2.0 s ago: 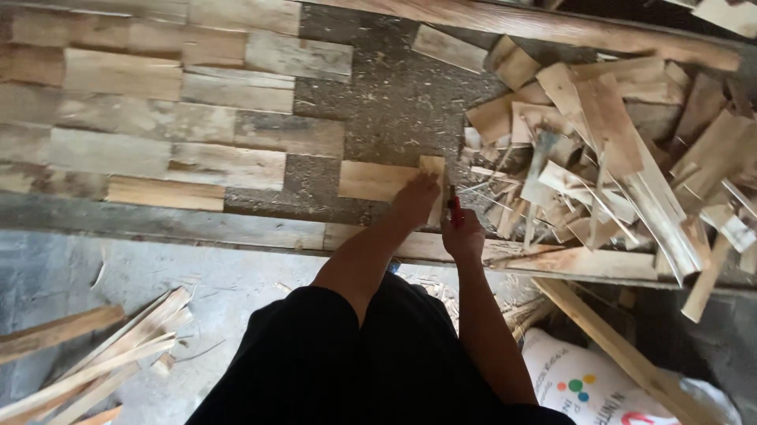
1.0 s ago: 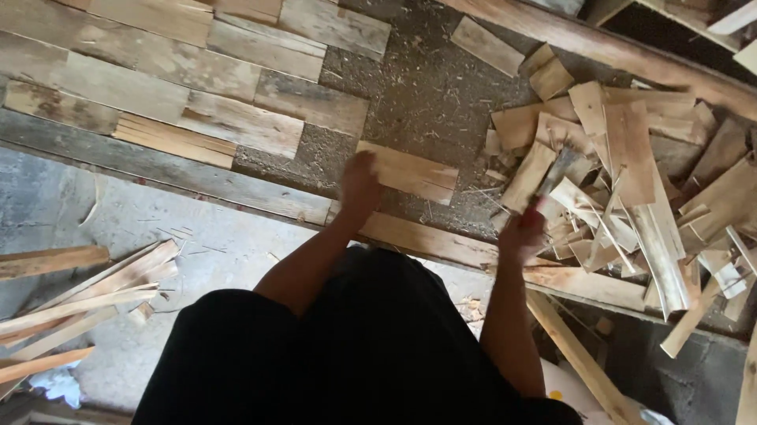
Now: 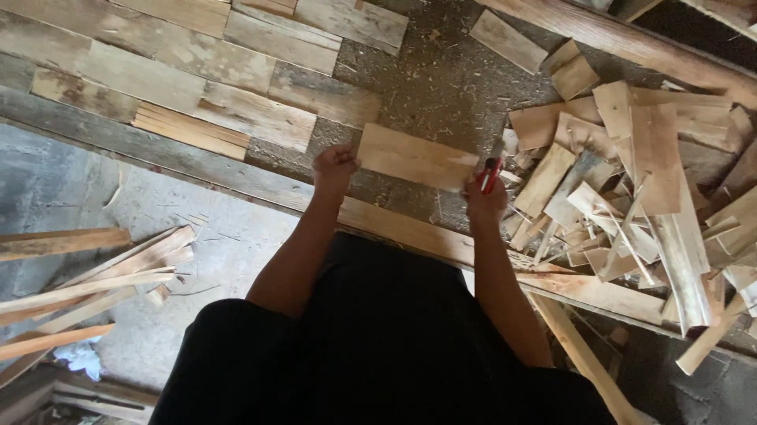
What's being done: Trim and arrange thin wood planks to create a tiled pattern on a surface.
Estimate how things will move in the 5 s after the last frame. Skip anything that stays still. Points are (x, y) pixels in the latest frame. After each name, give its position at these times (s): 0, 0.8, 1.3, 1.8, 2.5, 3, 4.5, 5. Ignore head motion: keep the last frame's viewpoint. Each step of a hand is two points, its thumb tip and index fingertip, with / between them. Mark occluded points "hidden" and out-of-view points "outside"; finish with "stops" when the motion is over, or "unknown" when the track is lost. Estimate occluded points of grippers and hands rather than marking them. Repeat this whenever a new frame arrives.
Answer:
red utility knife: (490, 174) (465, 105) (462, 95) (462, 96) (462, 96) (462, 97) stops
tan plank with a split end: (418, 158) (386, 89) (388, 81) (388, 83) (390, 84) (391, 87) (394, 92) (393, 94)
left hand: (358, 162)/(354, 147) (324, 91)/(326, 82) (327, 82)/(331, 76) (329, 82)/(332, 73) (331, 83)/(332, 72) (327, 82)/(332, 72) (328, 84)/(333, 77) (332, 87)/(334, 80)
right hand: (469, 180)/(477, 179) (445, 114)/(456, 117) (444, 107)/(454, 109) stops

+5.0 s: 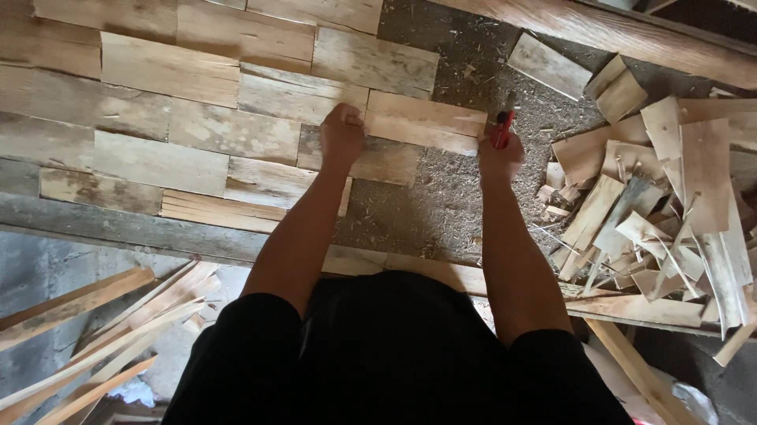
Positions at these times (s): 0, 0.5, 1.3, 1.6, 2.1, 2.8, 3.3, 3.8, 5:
red utility knife: (503, 128) (511, 133) (480, 245) (500, 257) (571, 268) (711, 236) (720, 241) (741, 246) (743, 276)
wide reddish-brown plank: (706, 176) (706, 176) (706, 176) (706, 176) (706, 176) (691, 187) (706, 195) (744, 180) (697, 234)
left hand: (358, 124)/(359, 116) (354, 119)/(356, 113) (405, 251)/(404, 241) (424, 277)/(429, 254) (430, 276)/(436, 252) (447, 283)/(444, 251) (453, 286)/(445, 248) (455, 285)/(449, 247) (449, 282)/(452, 244)
right hand: (481, 136)/(491, 135) (487, 138)/(494, 132) (471, 250)/(477, 248) (494, 262)/(499, 255) (559, 271)/(562, 266) (677, 234)/(714, 232) (697, 242)/(747, 238) (720, 234)/(734, 238) (711, 275)/(728, 273)

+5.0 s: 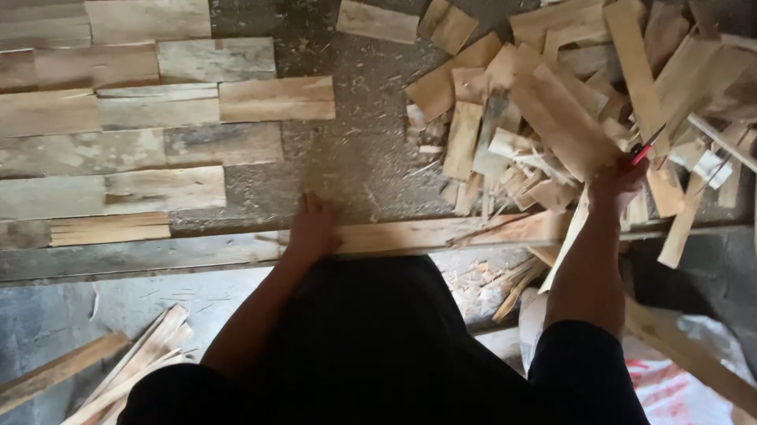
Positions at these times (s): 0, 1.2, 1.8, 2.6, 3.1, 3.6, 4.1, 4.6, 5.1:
red utility knife: (643, 151) (539, 64) (563, 47) (588, 55) (438, 119) (381, 150) (353, 189) (395, 165) (410, 136)
wide reddish-brown plank: (563, 122) (535, 120) stops
grey-stained plank: (585, 60) (579, 77) (564, 73) (514, 83) (389, 161) (317, 179) (276, 182) (314, 175) (344, 146)
left hand: (342, 241)/(331, 202) (368, 227)/(334, 198) (371, 228)/(332, 190) (361, 212)/(335, 192) (349, 207)/(363, 204) (339, 228)/(334, 219) (323, 207)/(319, 207) (278, 199)/(280, 198) (268, 192)/(268, 171)
right hand: (617, 163)/(628, 154) (543, 78)/(547, 69) (567, 57)/(568, 58) (563, 59)/(565, 62) (416, 130)/(420, 132) (364, 157)/(362, 162) (333, 202)/(337, 196) (375, 178)/(379, 168) (394, 149)/(398, 142)

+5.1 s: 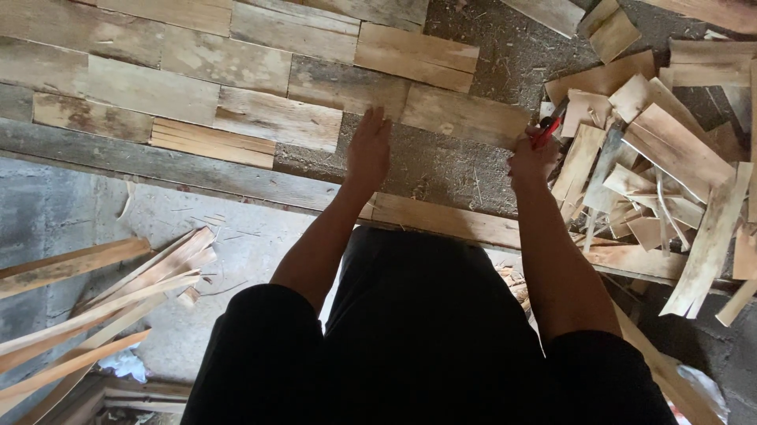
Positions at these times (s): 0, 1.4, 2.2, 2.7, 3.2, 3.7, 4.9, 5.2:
red utility knife: (546, 130) (536, 126) (553, 154) (515, 156) (485, 141) (484, 143) (479, 147) (478, 146)
grey-stained plank: (466, 117) (463, 119) (473, 131) (432, 143) (410, 136) (408, 137) stops
left hand: (377, 141)/(386, 119) (388, 145)/(398, 122) (389, 149)/(396, 129) (361, 151)/(365, 130) (347, 174)/(338, 150) (347, 174)/(329, 147) (342, 138)/(325, 105) (345, 136)/(330, 102)
right hand: (522, 137)/(528, 131) (512, 141)/(518, 132) (519, 163)/(529, 155) (489, 170)/(495, 158) (463, 158)/(470, 146) (462, 161)/(468, 149) (457, 164)/(462, 154) (457, 164)/(463, 153)

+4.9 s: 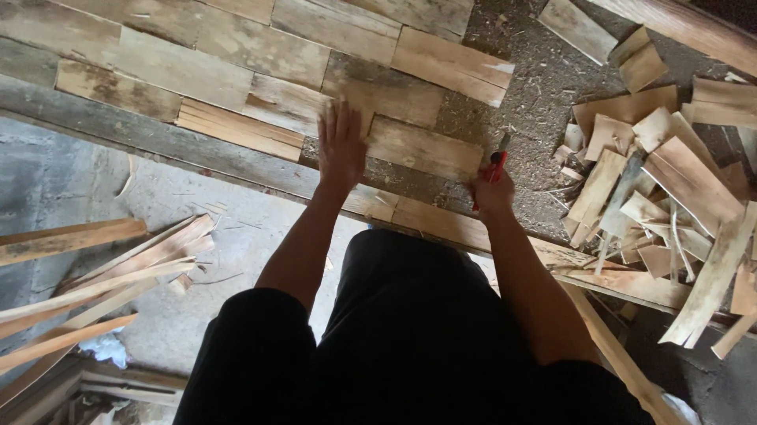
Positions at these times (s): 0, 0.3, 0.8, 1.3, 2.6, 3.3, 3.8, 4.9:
left hand: (366, 142)/(354, 107) (368, 140)/(358, 104) (366, 138)/(358, 105) (364, 137)/(357, 105) (365, 139)/(355, 107) (350, 135)/(338, 103) (364, 140)/(353, 114) (420, 150)/(422, 116)

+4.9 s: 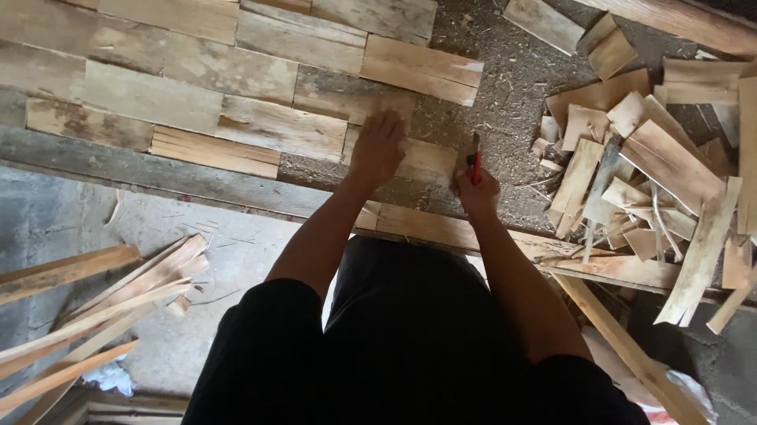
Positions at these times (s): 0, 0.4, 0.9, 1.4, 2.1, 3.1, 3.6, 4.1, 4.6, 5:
red utility knife: (474, 164) (476, 168) (521, 211) (627, 252) (657, 251) outside outside (714, 245) (622, 192) (576, 140)
short narrow pale wood piece: (576, 177) (576, 177) (576, 177) (576, 177) (590, 186) (645, 186) (645, 186) (645, 186) hidden hidden
grey-stained plank: (402, 156) (404, 159) (419, 159) stops
wide golden-tan plank: hidden hidden hidden hidden hidden (745, 235) outside (720, 173) (550, 152) (533, 148)
left hand: (402, 154)/(401, 120) (401, 157)/(401, 125) (432, 207)/(430, 176) (524, 225)/(530, 198) (584, 235)/(563, 196) (589, 204)/(574, 199) (567, 203)/(549, 191) (603, 198)/(584, 193) (532, 189)/(533, 178) (516, 187)/(517, 175)
right hand: (459, 172)/(460, 178) (462, 175)/(461, 178) (513, 218)/(517, 213) (626, 251)/(637, 242) (662, 256)/(668, 245) outside (733, 271)/(751, 276) (687, 235)/(696, 233) (609, 196)/(612, 192) (585, 140)/(585, 130)

